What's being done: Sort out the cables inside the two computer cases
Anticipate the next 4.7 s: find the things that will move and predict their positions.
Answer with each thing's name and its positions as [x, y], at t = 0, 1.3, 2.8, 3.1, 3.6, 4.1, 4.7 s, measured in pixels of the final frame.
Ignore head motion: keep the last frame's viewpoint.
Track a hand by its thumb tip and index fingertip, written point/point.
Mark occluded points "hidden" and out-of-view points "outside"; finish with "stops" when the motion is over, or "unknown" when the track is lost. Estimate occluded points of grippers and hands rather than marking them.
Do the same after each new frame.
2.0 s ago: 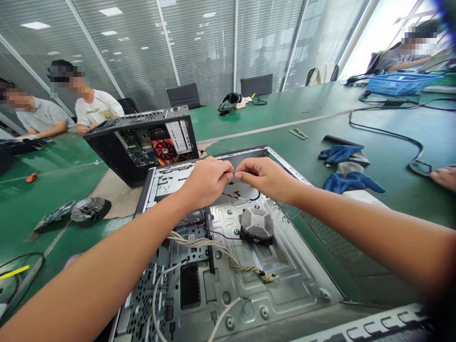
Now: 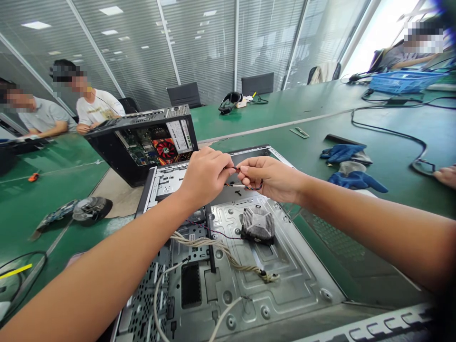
thin red and black twisted cable: [238, 170] [248, 177] [244, 176] [239, 176] [240, 180] [236, 182] [235, 182]
left hand: [233, 170]/[229, 173] [233, 170]/[227, 161] [227, 168]/[231, 169] [231, 172]/[231, 175] [230, 174]/[234, 179] [230, 179]/[230, 183] [230, 180]/[231, 182]
right hand: [237, 170]/[242, 174] [234, 180]/[243, 183] [239, 169]/[242, 169] [235, 175]/[241, 186] [235, 179]/[238, 187] [236, 188]/[243, 192] [236, 184]/[241, 191]

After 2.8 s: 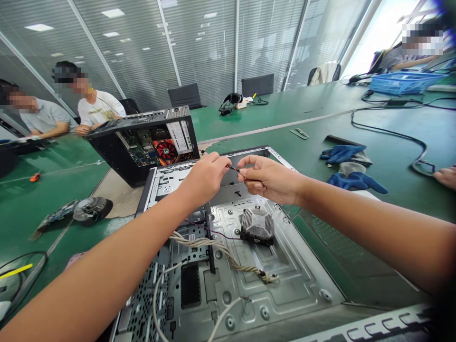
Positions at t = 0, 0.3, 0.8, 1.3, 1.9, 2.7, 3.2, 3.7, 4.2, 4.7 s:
thin red and black twisted cable: [244, 177] [239, 177] [239, 180] [236, 183] stops
left hand: [227, 168]/[230, 170] [230, 172]/[231, 176] [230, 174]/[234, 180] [230, 179]/[230, 184] [230, 181]/[230, 182] [226, 180]/[227, 186] [228, 185]/[229, 190] stops
right hand: [238, 169]/[242, 170] [235, 175]/[240, 186] [234, 179]/[237, 187] [235, 188]/[243, 193] [235, 185]/[240, 192] [232, 186]/[236, 194] [235, 191]/[238, 197] [234, 185]/[239, 194] stops

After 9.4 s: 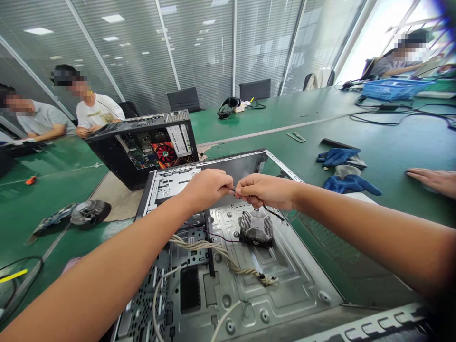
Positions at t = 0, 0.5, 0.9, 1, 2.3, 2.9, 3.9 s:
right hand: [236, 197]/[241, 198] [239, 196]/[242, 197] [234, 195]/[241, 200] [234, 196]/[241, 201] [234, 186]/[243, 192] [239, 196]/[244, 195] [238, 194]/[242, 199]

